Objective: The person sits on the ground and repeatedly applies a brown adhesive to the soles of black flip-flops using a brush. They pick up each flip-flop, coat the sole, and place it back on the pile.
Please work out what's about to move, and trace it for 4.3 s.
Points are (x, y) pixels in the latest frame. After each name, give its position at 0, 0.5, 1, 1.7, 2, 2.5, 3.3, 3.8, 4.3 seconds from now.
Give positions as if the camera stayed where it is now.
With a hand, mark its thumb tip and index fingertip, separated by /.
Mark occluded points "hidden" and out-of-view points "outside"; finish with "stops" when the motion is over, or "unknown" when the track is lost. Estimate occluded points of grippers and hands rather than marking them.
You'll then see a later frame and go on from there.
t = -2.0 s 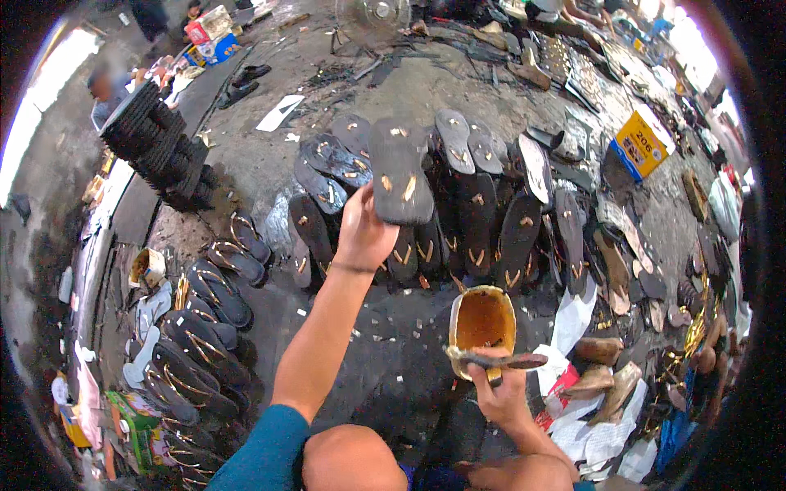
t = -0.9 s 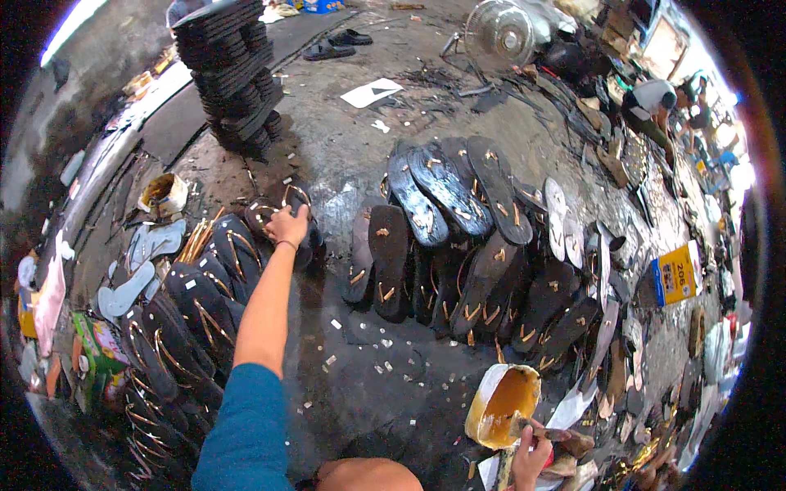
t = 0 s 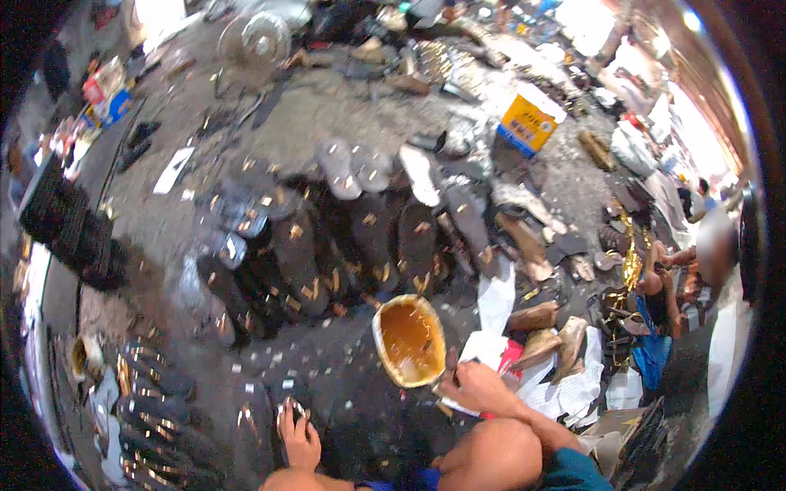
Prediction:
wooden-handled glue brush: (450, 368) (447, 348) (380, 338) (351, 417) (372, 306) (407, 335) (355, 350) (353, 443) (350, 367)
black flip-flop: (291, 411) (308, 416) (332, 409) (317, 383) (320, 393) (277, 419) (317, 330) (289, 329) (339, 339)
left hand: (313, 429)/(303, 416) (328, 424)/(314, 403) (322, 386)/(316, 369) (281, 363)/(314, 345) (280, 371)/(308, 353) (236, 400)/(257, 388) (290, 340)/(322, 331) (276, 336)/(302, 336) (301, 344)/(323, 335)
right hand: (441, 379)/(454, 369) (435, 358)/(425, 353) (365, 359)/(358, 342) (346, 401)/(334, 389) (358, 313)/(357, 298) (382, 360)/(381, 353) (347, 375)/(337, 358) (359, 432)/(335, 417) (349, 396)/(327, 374)

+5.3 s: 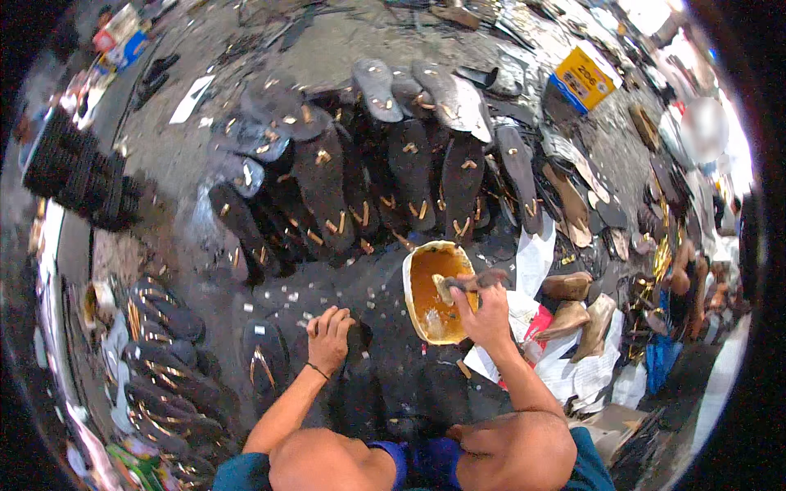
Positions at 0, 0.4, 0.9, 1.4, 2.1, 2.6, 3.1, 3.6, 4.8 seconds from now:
wooden-handled glue brush: (470, 284) (502, 303) (479, 348) (425, 340) (485, 370) (327, 349) (361, 386) (393, 298) (359, 363)
yellow glue tub: (440, 292) (439, 294) (437, 337) (427, 353) stops
black flip-flop: (264, 363) (264, 363) (264, 363) (264, 360) (296, 360) (318, 377) (310, 371) (308, 383) (325, 350)
left hand: (340, 332)/(347, 322) (403, 312)/(391, 289) (399, 349)/(389, 323) (275, 377)/(263, 365) (328, 360)/(300, 332) (285, 320)/(314, 310) (272, 334)/(316, 312) (263, 359)/(301, 321) (284, 339)/(322, 332)
right hand: (458, 292)/(465, 283) (493, 304)/(486, 305) (469, 356)/(463, 352) (428, 346)/(430, 334) (470, 387)/(480, 382) (334, 374)/(314, 354) (349, 383)/(340, 375) (358, 334)/(355, 317) (348, 375)/(336, 362)

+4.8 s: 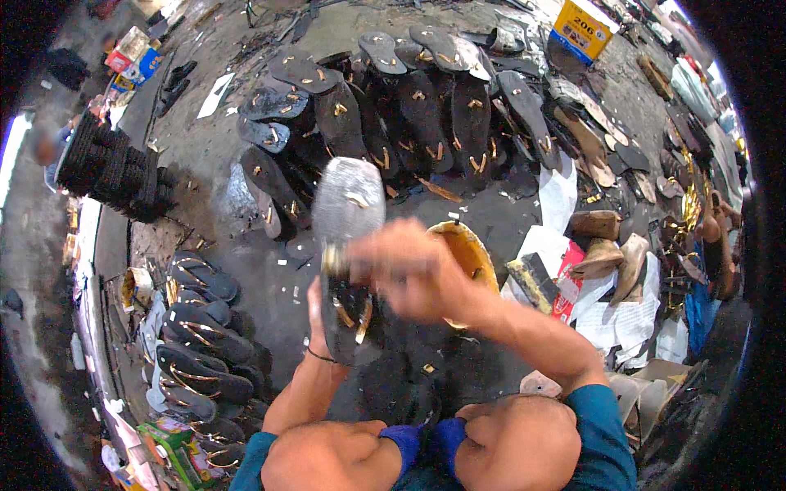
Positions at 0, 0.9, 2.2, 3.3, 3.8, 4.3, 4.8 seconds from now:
wooden-handled glue brush: (381, 263) (375, 306) (513, 295) (492, 306) (450, 251) (422, 223) (436, 183)
black flip-flop: (349, 258) (372, 256) (428, 142) stops
black flip-flop: hidden hidden (195, 273) (239, 347) (379, 320) (366, 294) (361, 295)
black flip-flop: hidden hidden (189, 245) (304, 349) stops
left hand: (313, 267)/(350, 257) (314, 258)/(342, 245) (190, 264)/(187, 264) (273, 379)/(244, 349) (356, 280)/(381, 272) (322, 271)/(367, 250) (313, 282)/(359, 254)
right hand: (372, 280)/(358, 258) (370, 343)/(338, 314) (494, 309)/(510, 301) (483, 327)/(500, 312) (424, 271)/(421, 248) (403, 246)/(400, 227) (413, 194)/(414, 180)

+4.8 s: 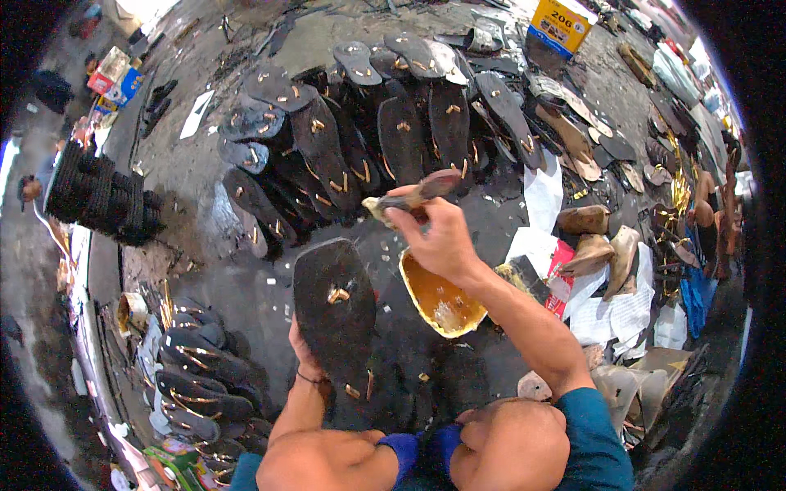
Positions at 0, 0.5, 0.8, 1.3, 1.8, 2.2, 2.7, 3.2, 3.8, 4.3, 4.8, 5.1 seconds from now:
wooden-handled glue brush: (411, 198) (447, 272) (494, 340) (363, 332) (352, 341) (367, 281) (439, 300) (461, 267) (469, 283) (377, 233) (392, 226) (409, 321)
black flip-flop: (336, 322) (326, 347) (314, 354) (320, 282) (353, 270) (360, 294) (289, 206) (282, 206) stops
black flip-flop: (291, 372) (291, 372) (291, 372) (291, 372) (291, 372) (291, 372) (291, 372) (294, 372) (351, 384) (348, 343) (324, 333) (305, 354)
left hand: (296, 305)/(340, 273) (303, 364)/(330, 359) (295, 349)/(322, 340) (287, 291)/(321, 275) (312, 280)/(337, 272) (328, 278)/(358, 266) (285, 225)/(286, 213) (326, 385)/(293, 364) (373, 376)/(363, 349) (317, 304)/(354, 290) (285, 309)/(327, 285) (279, 341)/(300, 329)
right hand: (389, 211)/(389, 196) (446, 282)/(450, 276) (491, 350)/(496, 332) (366, 335)/(336, 320) (355, 338)/(322, 321) (361, 321)/(331, 296) (421, 314)/(422, 301) (450, 281)/(456, 269) (447, 310)/(442, 293) (367, 250)/(359, 235) (371, 242)/(366, 230) (403, 337)/(400, 323)

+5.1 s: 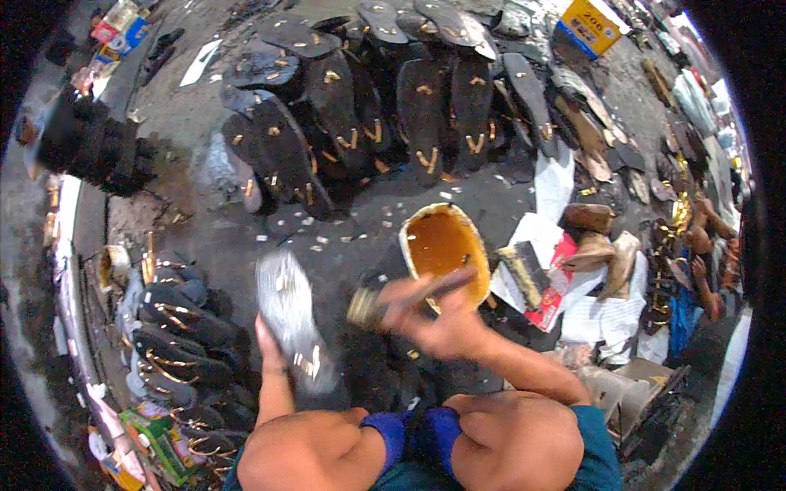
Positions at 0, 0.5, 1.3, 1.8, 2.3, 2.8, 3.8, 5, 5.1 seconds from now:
wooden-handled glue brush: (411, 295) (496, 317) (386, 279) (373, 407) (445, 276) (504, 245) (501, 293) (484, 274) (445, 262)
black flip-flop: (293, 322) (304, 332) (304, 231) (328, 241) (211, 186) stops
black flip-flop: hidden hidden hidden hidden hidden hidden (193, 323) (367, 317) (340, 302)
black flip-flop: hidden hidden hidden hidden hidden hidden (203, 312) (327, 353) (327, 353)
left hand: (265, 304)/(288, 293) (289, 321)/(302, 309) (272, 254)/(298, 232) (297, 236)/(323, 221) (201, 199)/(202, 192) (221, 288)/(196, 293) (201, 353)/(197, 345) (370, 288)/(373, 268) (311, 265)/(342, 257)
right hand: (403, 311)/(401, 295) (488, 325)/(492, 310) (362, 331)/(339, 305) (358, 384)/(326, 372) (421, 293)/(419, 275) (478, 255)/(484, 243) (492, 306)/(504, 293) (457, 298)/(457, 277) (409, 285)/(410, 258)

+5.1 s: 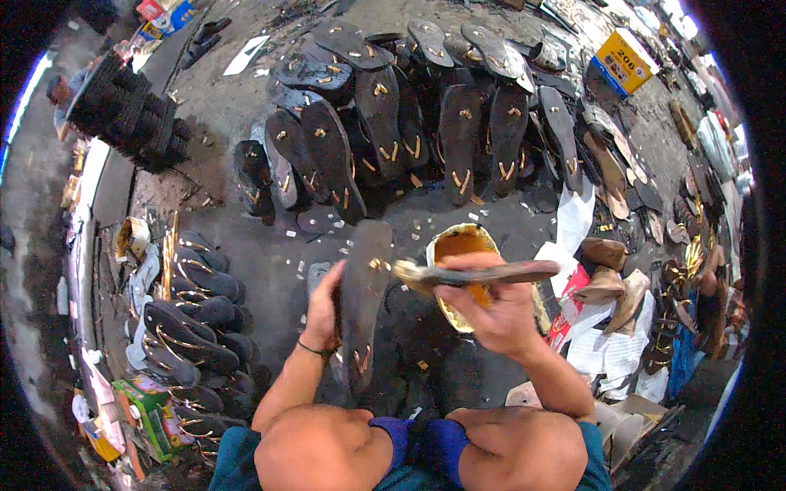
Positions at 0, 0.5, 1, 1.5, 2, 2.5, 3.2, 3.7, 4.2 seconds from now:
wooden-handled glue brush: (474, 274) (459, 208) (443, 181) (472, 266) (494, 269) (427, 293) (396, 327) (488, 295) (489, 277)
black flip-flop: (364, 304) (364, 302) (363, 299) (332, 322) (348, 253) (353, 224) (388, 250) (419, 138) (424, 146)
black flip-flop: (318, 292) (318, 292) (318, 292) (318, 292) (318, 292) (318, 292) (318, 292) (318, 292) (334, 322)
left hand: (341, 266)/(371, 262) (322, 261)/(370, 249) (315, 267)/(359, 240) (301, 327)/(333, 321) (316, 257)/(347, 252) (311, 233)/(345, 227) (337, 241)/(364, 235) (403, 154)/(410, 149) (336, 362)/(331, 361)
right hand: (438, 292)/(443, 266) (431, 231)/(430, 212) (422, 209)/(422, 193) (471, 270)/(473, 260) (460, 299)/(461, 272) (400, 338)/(384, 311) (390, 334)/(370, 303) (462, 303)/(466, 290) (465, 286)/(466, 274)

